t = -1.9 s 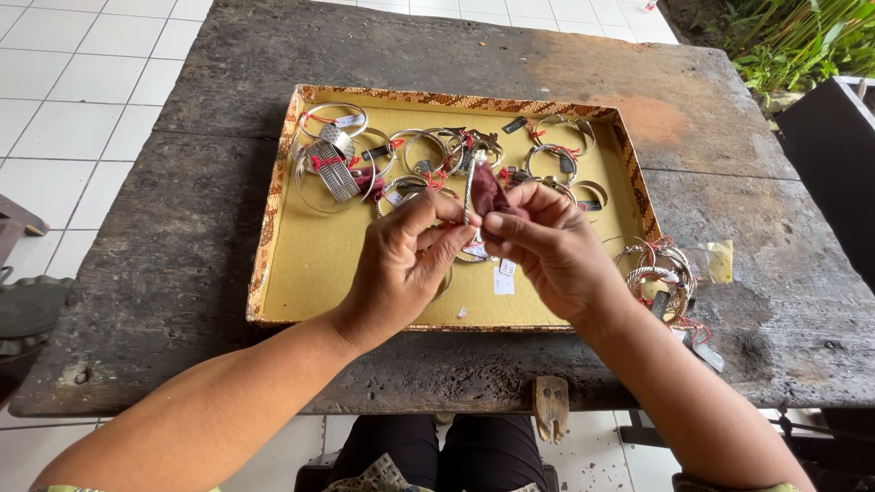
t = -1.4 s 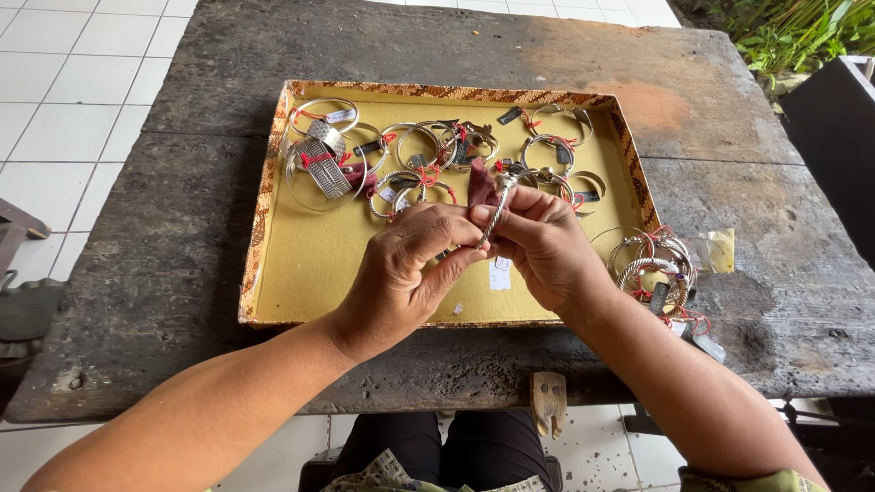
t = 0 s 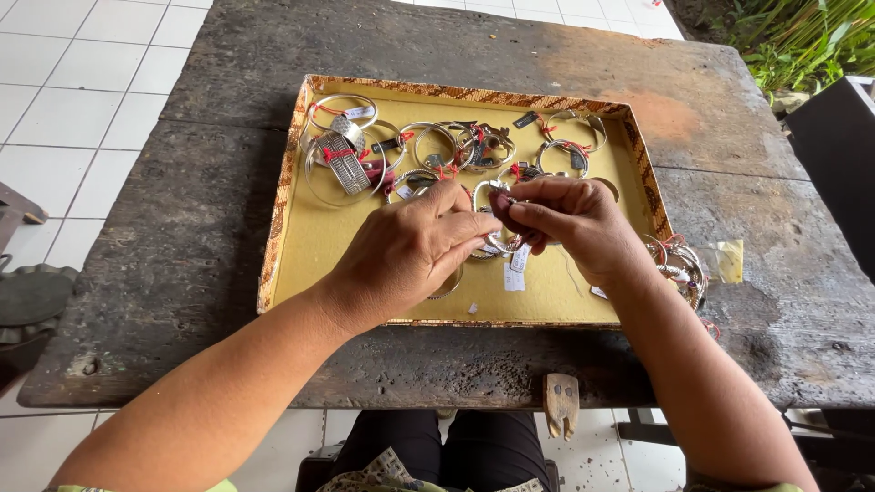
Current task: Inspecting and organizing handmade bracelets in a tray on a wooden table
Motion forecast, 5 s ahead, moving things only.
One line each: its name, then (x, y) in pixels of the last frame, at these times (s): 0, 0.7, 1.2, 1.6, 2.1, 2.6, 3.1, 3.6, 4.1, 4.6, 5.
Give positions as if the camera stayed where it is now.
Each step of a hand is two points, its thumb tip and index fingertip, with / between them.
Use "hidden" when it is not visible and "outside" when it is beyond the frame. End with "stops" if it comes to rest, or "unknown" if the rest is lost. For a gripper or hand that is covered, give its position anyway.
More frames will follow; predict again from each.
twisted silver cuff bracelet: (491, 216) (485, 222) (481, 235) (487, 230) (481, 242) (492, 234) (477, 238) (477, 233) (482, 239) stops
small maroon polishing cloth: (509, 213) (527, 160) (479, 202) (516, 177) (477, 208) (507, 174) (470, 199) (483, 191) (482, 215) stops
left hand: (479, 238)/(490, 227) (468, 207)/(479, 203) (481, 225)/(486, 231) (476, 224)/(480, 227) (479, 226)/(481, 227) (478, 229)/(481, 232) (479, 227)/(478, 227) (470, 207)/(465, 212) (475, 222)/(471, 226) (471, 221)/(465, 224) (469, 213)/(463, 218)
right hand: (508, 212)/(503, 197) (535, 183)/(538, 162) (491, 225)/(482, 212) (509, 191)/(507, 179) (489, 231)/(483, 214) (510, 182)/(495, 175) (480, 229)/(468, 205) (488, 214)/(477, 189) (484, 223)/(476, 235) (490, 226)/(483, 219) (492, 219)/(474, 194)

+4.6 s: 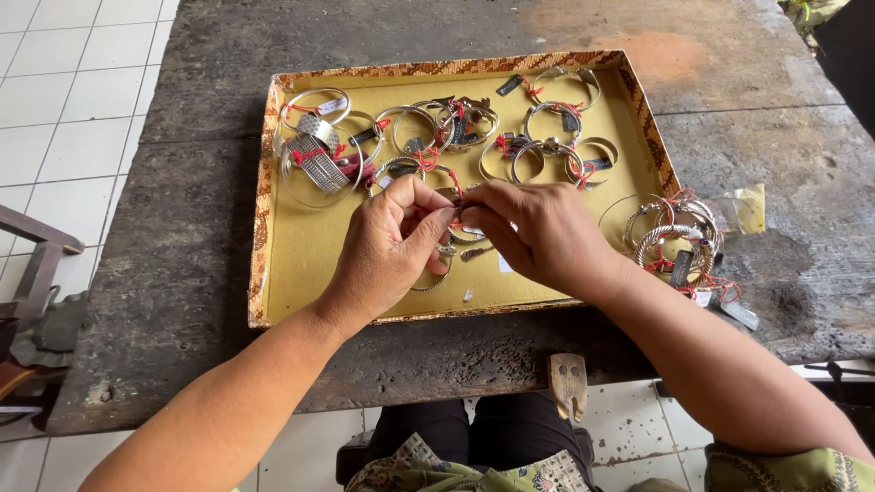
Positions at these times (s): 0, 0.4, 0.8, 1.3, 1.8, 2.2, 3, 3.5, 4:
twisted silver cuff bracelet: (466, 230) (466, 227) (466, 225) (466, 227) (467, 227) (466, 224) (482, 219) (466, 220) (462, 210)
small maroon polishing cloth: (463, 202) (464, 200) (465, 197) (485, 213) (480, 200) (473, 202) (502, 169) (483, 217) (473, 203)
right hand: (473, 213)/(466, 206) (471, 207)/(447, 183) (477, 196)/(460, 211) (473, 192)/(480, 246) (461, 208)/(467, 239) (468, 210)/(473, 213) (505, 153)/(484, 175) (469, 205)/(475, 251) (483, 204)/(487, 206)

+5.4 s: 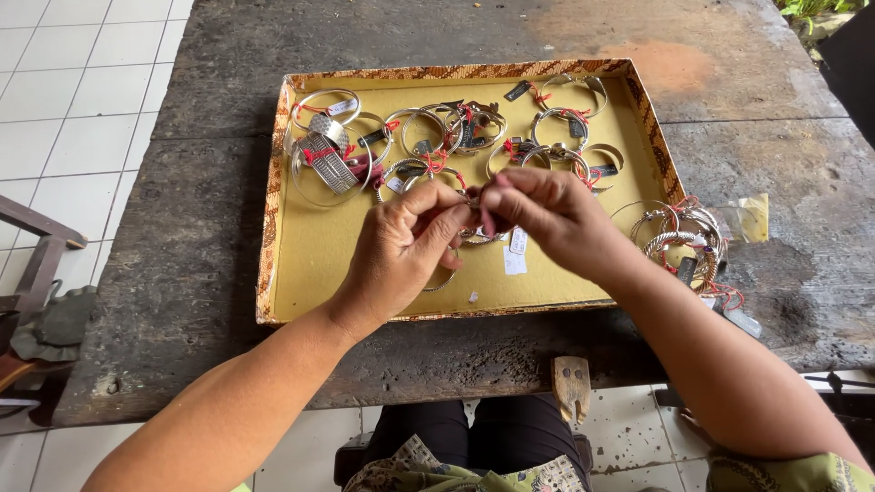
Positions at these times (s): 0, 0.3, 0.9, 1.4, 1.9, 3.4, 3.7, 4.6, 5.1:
twisted silver cuff bracelet: (473, 213) (480, 207) (479, 211) (477, 210) (472, 205) hidden (494, 210) stops
small maroon polishing cloth: (491, 205) (494, 189) (498, 191) (519, 152) (488, 173) hidden (496, 177) (495, 178) (487, 180)
left hand: (468, 205)/(471, 217) (462, 203)/(469, 210) (457, 206)/(469, 215) (452, 199)/(469, 213) (447, 195)/(465, 212) (486, 225)/(489, 254) (484, 232)/(484, 246) (491, 239)/(488, 247) (483, 228)/(488, 255)
right hand: (481, 194)/(477, 220) (493, 176)/(480, 198) (496, 181)/(470, 209) (535, 139)/(503, 166) (497, 179)/(472, 165) (494, 210)/(458, 188) (493, 181)/(474, 164) (486, 184)/(467, 174) (495, 208)/(458, 185)

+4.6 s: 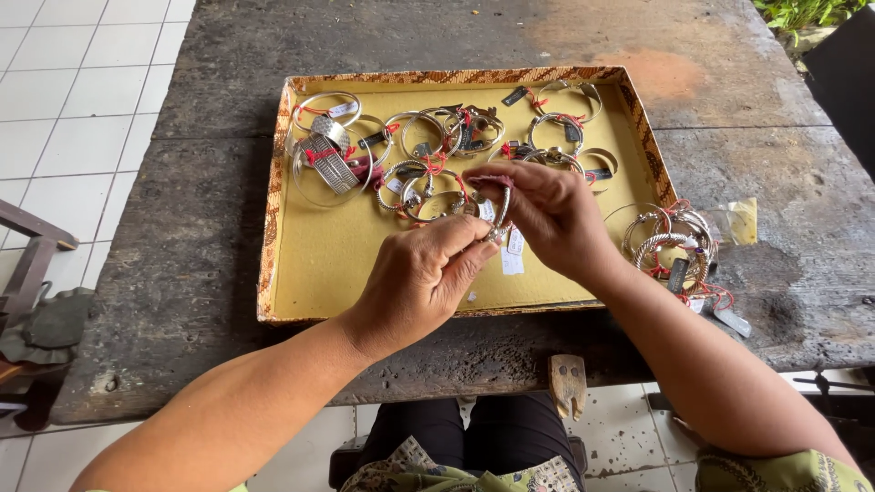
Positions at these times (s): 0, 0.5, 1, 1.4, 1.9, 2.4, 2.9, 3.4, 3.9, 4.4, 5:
twisted silver cuff bracelet: (500, 213) (496, 214) (492, 214) (490, 214) (484, 198) (482, 195) (473, 190) (479, 192) (444, 157) (501, 191) (483, 198)
small maroon polishing cloth: (495, 182) (488, 184) (480, 186) (487, 187) (511, 192) (496, 178) (490, 173) (492, 180) (504, 169) (484, 190) (492, 192)
left hand: (491, 241)/(488, 249) (484, 231)/(489, 256) (488, 232)/(490, 259) (489, 237)/(487, 260) (450, 199)/(476, 218) (462, 205)/(478, 226) (464, 206)/(477, 224) (464, 211)/(474, 228) (453, 198)/(460, 197) (487, 227)/(503, 224) (487, 233)/(496, 231)
right hand: (486, 188)/(468, 178) (496, 211)/(459, 188) (494, 190)/(473, 169) (497, 188)/(471, 168) (513, 189)/(497, 192) (485, 183)/(474, 186) (484, 179)/(474, 154) (490, 180)/(476, 186) (504, 171)/(505, 163) (483, 192)/(492, 189) (488, 195)/(508, 188)

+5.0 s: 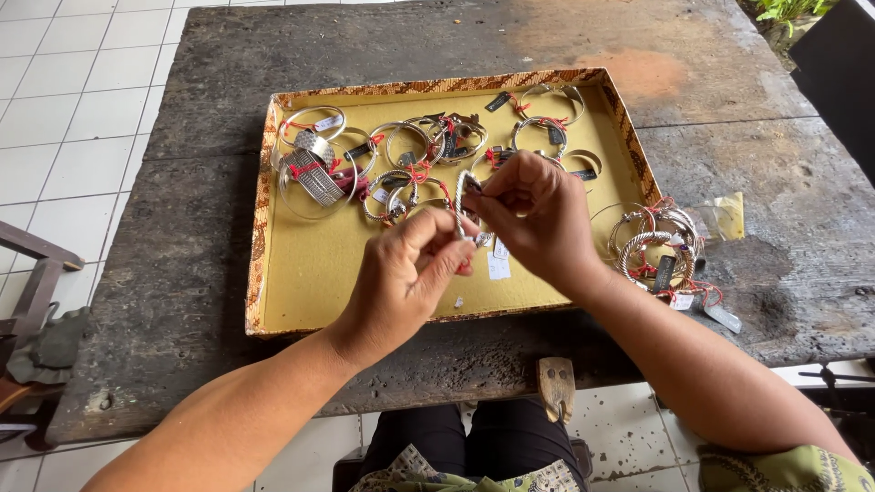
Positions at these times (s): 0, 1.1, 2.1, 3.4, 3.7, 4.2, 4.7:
twisted silver cuff bracelet: (463, 206) (458, 214) (450, 214) (452, 218) (458, 215) (452, 222) (461, 223)
small maroon polishing cloth: (474, 200) (469, 205) (465, 213) (468, 212) (483, 215) (481, 217) (506, 171)
left hand: (466, 241)/(475, 239) (450, 222)/(455, 218) (436, 205)/(444, 201) (452, 218)/(455, 222) (450, 218)/(455, 223) (451, 220)/(455, 223) (444, 215)/(452, 226)
right hand: (470, 202)/(489, 195) (471, 204)/(474, 189) (468, 211)/(476, 201) (457, 226)/(465, 216) (473, 204)/(482, 200) (453, 236)/(460, 218) (513, 162)/(518, 155)

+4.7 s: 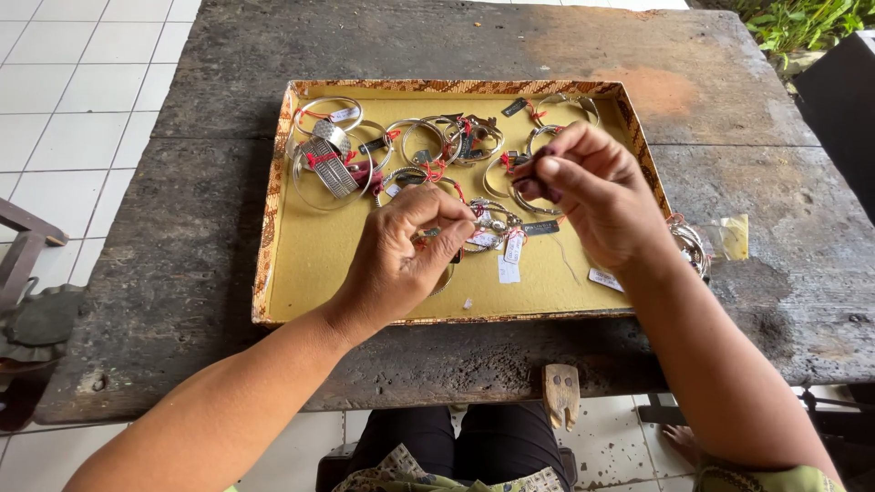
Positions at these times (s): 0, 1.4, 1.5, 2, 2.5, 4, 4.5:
twisted silver cuff bracelet: (485, 224) (459, 230) (459, 229) (450, 227) (459, 232) (475, 252) (455, 235)
small maroon polishing cloth: (530, 175) (483, 238) (482, 240) (477, 232) (485, 244) (489, 228) (486, 207)
left hand: (469, 215)/(475, 227) (494, 265)/(480, 173) (486, 266)/(484, 192) (487, 251)/(471, 191) (500, 275)/(488, 206) (493, 288)/(511, 222) (469, 270)/(484, 204)
right hand: (539, 166)/(544, 160) (476, 229)/(491, 228) (476, 229)/(490, 226) (478, 236)/(489, 221) (483, 241)/(499, 229) (484, 228)/(491, 213) (484, 211)/(491, 188)

